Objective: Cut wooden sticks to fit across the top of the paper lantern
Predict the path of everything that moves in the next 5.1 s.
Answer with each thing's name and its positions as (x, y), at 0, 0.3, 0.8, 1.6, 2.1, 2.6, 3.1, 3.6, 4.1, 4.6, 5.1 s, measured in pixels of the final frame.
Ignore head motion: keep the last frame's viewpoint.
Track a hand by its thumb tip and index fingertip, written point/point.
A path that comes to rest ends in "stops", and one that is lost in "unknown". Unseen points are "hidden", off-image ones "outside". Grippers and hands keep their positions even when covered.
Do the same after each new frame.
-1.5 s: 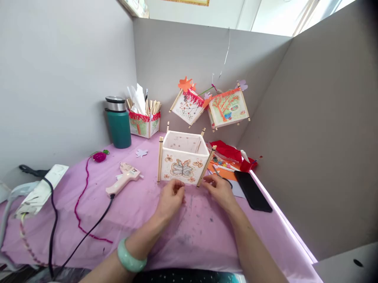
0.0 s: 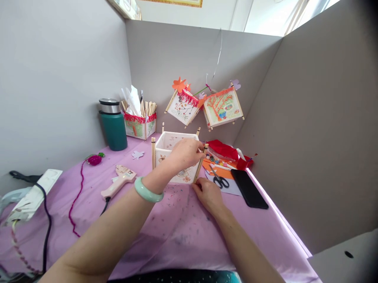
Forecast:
left hand: (205, 155)/(203, 155) (195, 149)/(197, 145) (144, 151)/(147, 143) (158, 179)/(157, 183) (160, 182)/(159, 185) (157, 173)/(158, 176) (153, 173)/(156, 176) (154, 173)/(155, 176) (157, 167)/(156, 171) (157, 169)/(156, 171) (157, 170)/(155, 173)
right hand: (194, 184)/(196, 187) (195, 184)/(196, 187) (195, 183)/(196, 186) (197, 179)/(198, 182) (200, 179)/(198, 179) (199, 177)/(198, 180) (196, 179)/(196, 180) stops

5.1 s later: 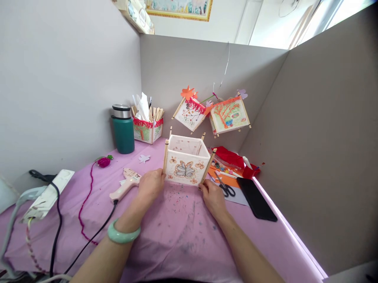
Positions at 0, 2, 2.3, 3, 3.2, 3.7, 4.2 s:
white paper lantern with butterfly and flower drawings: (186, 161) (196, 173) (195, 173) (194, 171) (195, 171) (196, 171) (191, 170)
left hand: (163, 175)/(162, 178) (171, 140)/(170, 140) unknown
right hand: (202, 184)/(201, 188) (220, 161)/(215, 162) (211, 189)/(213, 189) (209, 187)/(212, 190) (209, 187)/(211, 190) (205, 195)/(210, 196) (201, 197)/(203, 198)

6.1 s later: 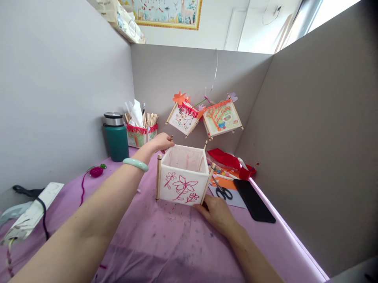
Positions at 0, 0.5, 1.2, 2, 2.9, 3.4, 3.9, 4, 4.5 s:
left hand: (175, 147)/(172, 148) (164, 143)/(165, 149) (165, 165)/(161, 169) (161, 191)/(156, 187) (163, 189)/(160, 192) (163, 165)/(158, 158) (162, 166)/(161, 167) (162, 166)/(161, 167) (162, 168)/(159, 163)
right hand: (195, 204)/(199, 205) (215, 180)/(214, 172) (204, 176)/(204, 175) (213, 191)/(211, 199) unknown

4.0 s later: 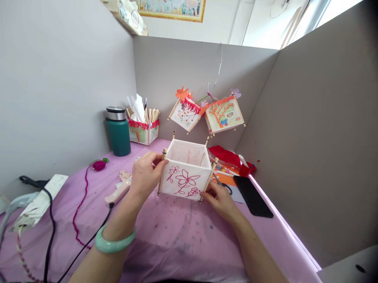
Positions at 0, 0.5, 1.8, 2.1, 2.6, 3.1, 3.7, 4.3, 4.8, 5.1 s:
left hand: (165, 160)/(164, 161) (165, 162)/(162, 158) (159, 161)/(162, 161) (159, 160)/(162, 161) (158, 163)/(160, 165) (158, 167)/(159, 168) (157, 172)/(157, 171) (156, 174)/(156, 172) stops
right hand: (202, 193)/(207, 196) (208, 189)/(207, 190) (206, 177)/(204, 176) (204, 178)/(203, 178) (203, 180)/(202, 179) (203, 178)/(202, 179) (203, 176)/(203, 176) (204, 175)/(204, 176) (180, 203)/(187, 207) (183, 201)/(190, 207)

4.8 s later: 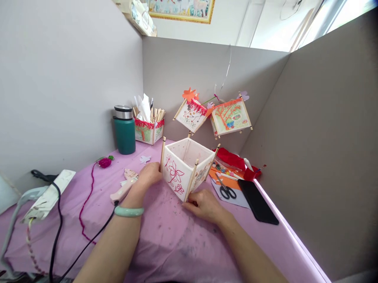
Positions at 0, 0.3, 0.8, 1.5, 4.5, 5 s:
long wooden stick: hidden hidden hidden hidden (157, 112) (161, 96)
pink hot glue gun: (126, 185) (126, 185) (126, 185) (132, 181) (121, 175) (121, 175)
left hand: (159, 174)/(160, 173) (159, 174)/(160, 173) (159, 175)/(160, 172) (130, 192)/(126, 185) (160, 106)/(161, 105) (159, 81)/(163, 81)

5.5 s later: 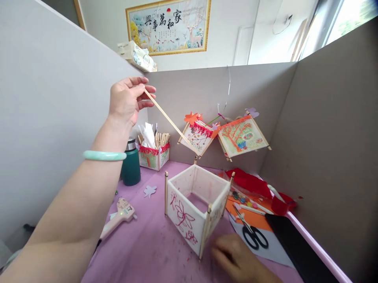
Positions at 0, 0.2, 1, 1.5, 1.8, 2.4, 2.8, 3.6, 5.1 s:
long wooden stick: (168, 119) (187, 158) (175, 234) (181, 233) (183, 241) (181, 230) (181, 224) (185, 228) (156, 170)
left hand: (147, 88)/(148, 83) (151, 112)/(152, 104) (157, 186)/(158, 181) (160, 187)/(164, 186) (161, 188)/(161, 192) (162, 192)/(169, 194) (167, 199)/(175, 197) (175, 210)/(180, 211) (161, 190)/(162, 185)
right hand: (214, 248)/(223, 268) (246, 230)/(238, 240) (195, 282)/outside (197, 269)/outside (196, 269)/outside (196, 273)/outside (197, 269)/(210, 281) (199, 264)/outside (197, 255)/(208, 254)

